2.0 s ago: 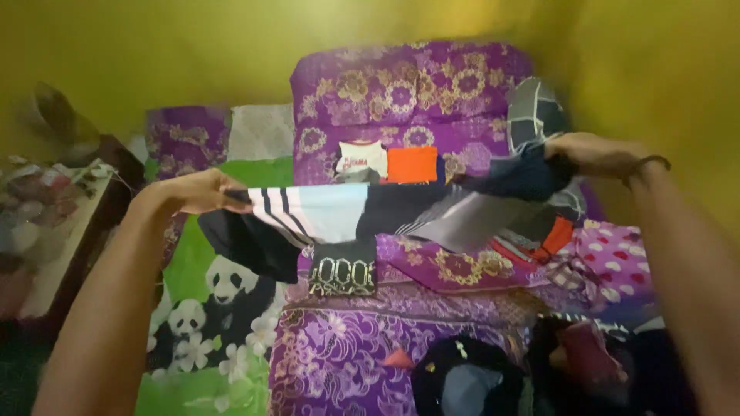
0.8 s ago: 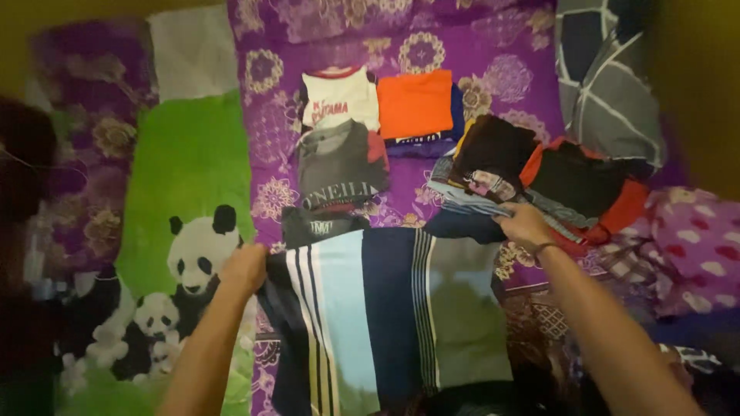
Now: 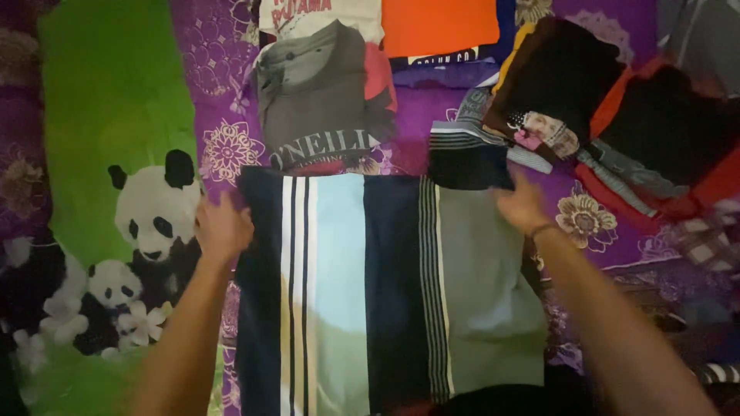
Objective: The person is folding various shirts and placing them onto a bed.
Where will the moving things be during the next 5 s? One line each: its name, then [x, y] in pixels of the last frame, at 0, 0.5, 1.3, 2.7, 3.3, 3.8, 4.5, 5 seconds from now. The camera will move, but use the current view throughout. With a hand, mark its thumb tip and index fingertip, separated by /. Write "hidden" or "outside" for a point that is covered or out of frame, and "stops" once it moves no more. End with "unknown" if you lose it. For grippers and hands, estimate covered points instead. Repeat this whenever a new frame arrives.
navy, blue and grey striped shirt: [391, 291] [388, 288] [394, 286] [404, 278] [400, 260] [401, 281] [396, 276] [396, 247]
left hand: [247, 209]/[226, 194] [233, 240]/[213, 242] [264, 297]/[234, 304] [268, 373]/[255, 361] [262, 349]/[245, 347] [265, 398]/[242, 388] [274, 230]/[270, 209] [284, 181]/[277, 158]
right hand: [492, 190]/[512, 163] [483, 234]/[511, 236] [509, 265]/[566, 257] [577, 375]/[548, 322] [556, 334]/[547, 328] [582, 350]/[590, 341] [492, 210]/[504, 202] [470, 120]/[507, 100]

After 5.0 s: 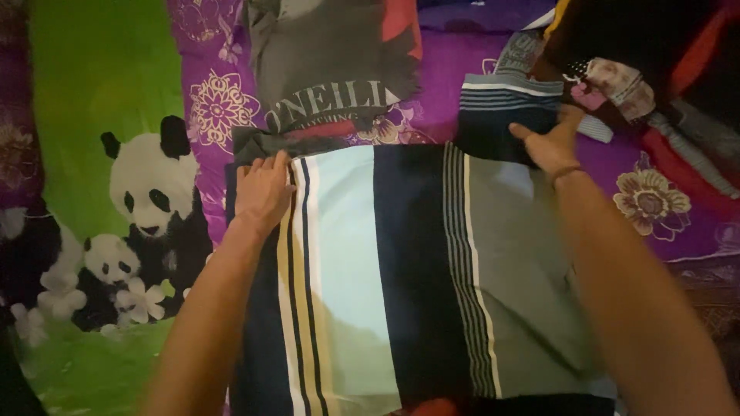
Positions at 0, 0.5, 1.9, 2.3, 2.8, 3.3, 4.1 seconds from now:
navy, blue and grey striped shirt: [416, 272] [424, 264] [425, 306] [426, 307] [428, 305] [429, 310] [436, 311]
left hand: [292, 190]/[285, 163] [278, 157]/[278, 143] [247, 249]/[248, 233] [256, 260]/[255, 249] [263, 261]/[260, 254] [436, 282]/[446, 248] [477, 259]/[475, 245]
right hand: [511, 129]/[556, 106] [554, 72]/[599, 46] [582, 272]/[572, 249] [575, 306]/[570, 269] [573, 295]/[561, 264] [563, 277]/[539, 261] [561, 235]/[570, 197]

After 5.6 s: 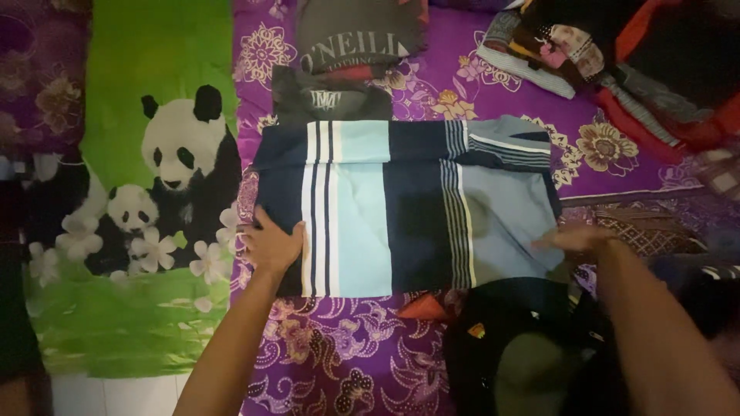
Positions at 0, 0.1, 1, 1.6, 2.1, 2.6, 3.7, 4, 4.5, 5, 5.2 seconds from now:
navy, blue and grey striped shirt: [410, 208] [409, 209] [414, 179] [413, 160] [409, 165] [412, 163] [422, 182] [423, 191] [422, 199] stops
left hand: [303, 224]/[258, 204] [297, 227]/[248, 213] [270, 214]/[273, 220] [254, 170]/[249, 173] [249, 183]/[229, 165] [271, 182]/[241, 171] [282, 227]/[276, 228] [280, 238]/[265, 239] [281, 264]/[259, 255] [279, 263]/[256, 233] [280, 271]/[258, 236]
right hand: [532, 245]/[545, 239] [537, 246]/[538, 244] [574, 205]/[588, 202] [580, 136]/[561, 151] [563, 164]/[556, 179] [547, 169]/[551, 189] [616, 211]/[616, 227] [653, 275]/[601, 260] [608, 281]/[618, 292] [591, 322]/[603, 305] [621, 280]/[609, 289]

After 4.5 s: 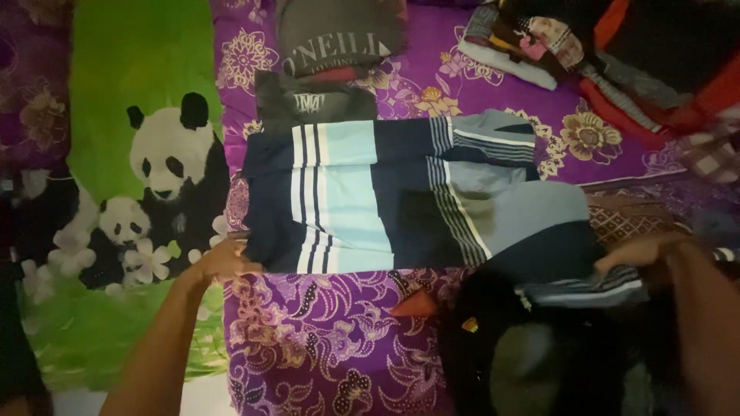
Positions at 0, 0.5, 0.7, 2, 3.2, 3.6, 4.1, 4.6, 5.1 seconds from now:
navy, blue and grey striped shirt: [407, 196] [403, 197] [408, 199] [403, 209] [405, 176] [403, 173] [401, 192] [407, 197] [405, 203]
left hand: [271, 267]/[249, 259] [269, 266]/[245, 238] [270, 273]/[247, 240] [264, 275]/[251, 265] [267, 199]/[263, 178] [262, 200]/[236, 173] [259, 268]/[258, 265] [257, 284]/[260, 276] [252, 310]/[261, 286]
right hand: [593, 267]/[604, 279] [578, 307]/[590, 292] [607, 266]/[597, 276] [546, 258]/[554, 267] [590, 178]/[590, 191] [590, 147]/[583, 154] [611, 251]/[608, 258] [615, 293]/[609, 299] [610, 297]/[607, 303]

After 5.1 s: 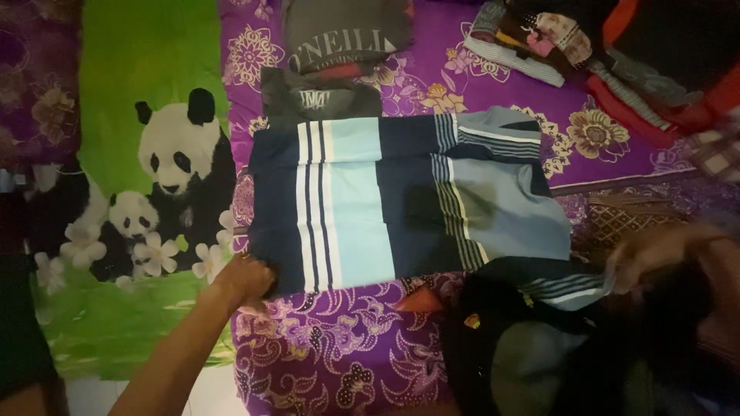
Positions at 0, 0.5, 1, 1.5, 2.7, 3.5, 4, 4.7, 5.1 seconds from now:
navy, blue and grey striped shirt: [408, 199] [407, 197] [407, 195] [414, 191] [413, 155] [415, 149] [408, 154] [411, 155] [410, 161]
left hand: [254, 310]/[262, 286] [292, 292]/[302, 276] [288, 282]/[287, 278] [291, 287]/[298, 270] [288, 173]/[272, 149] [488, 129]/[473, 106] [462, 185]/[478, 169] [391, 190]/[390, 163] [331, 200]/[305, 174]
right hand: [620, 293]/[615, 299] [615, 286]/[611, 290] [609, 279]/[606, 283] [633, 273]/[628, 279] [550, 119]/[550, 117] [556, 113]/[550, 103] [529, 178]/[549, 181] [529, 154]/[554, 137] [491, 184]/[494, 153]

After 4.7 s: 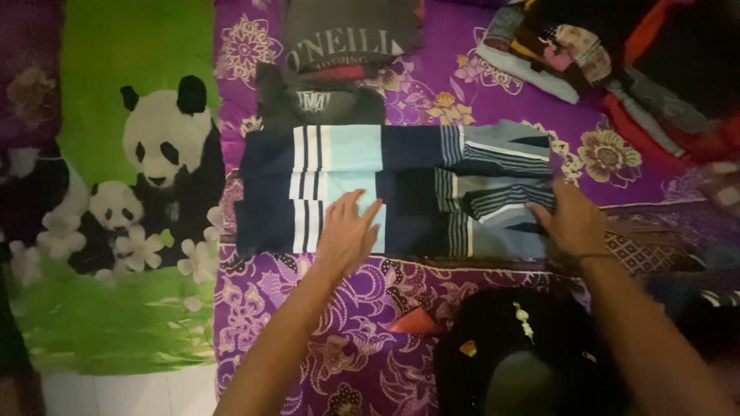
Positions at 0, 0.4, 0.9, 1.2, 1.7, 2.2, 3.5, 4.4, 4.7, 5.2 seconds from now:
navy, blue and grey striped shirt: [402, 192] [401, 197] [375, 198] [372, 192] [358, 194] [360, 191] [412, 204] [420, 195] [432, 193] [489, 185]
left hand: [378, 228]/[380, 200] [313, 231]/[288, 200] [269, 222]/[214, 228] [272, 224]/[244, 234] [252, 214]/[230, 207] [271, 209]/[250, 198] [369, 257]/[350, 242] [329, 222]/[321, 226] [367, 220]/[359, 202] [522, 262]/[519, 240]
right hand: [525, 204]/[552, 190] [483, 228]/[489, 196] [386, 199]/[385, 159] [297, 195]/[266, 165] [245, 184]/[244, 185] [276, 167]/[261, 168] [348, 159]/[371, 138] [298, 182]/[326, 155] [324, 183]/[353, 156] [517, 153]/[519, 148]

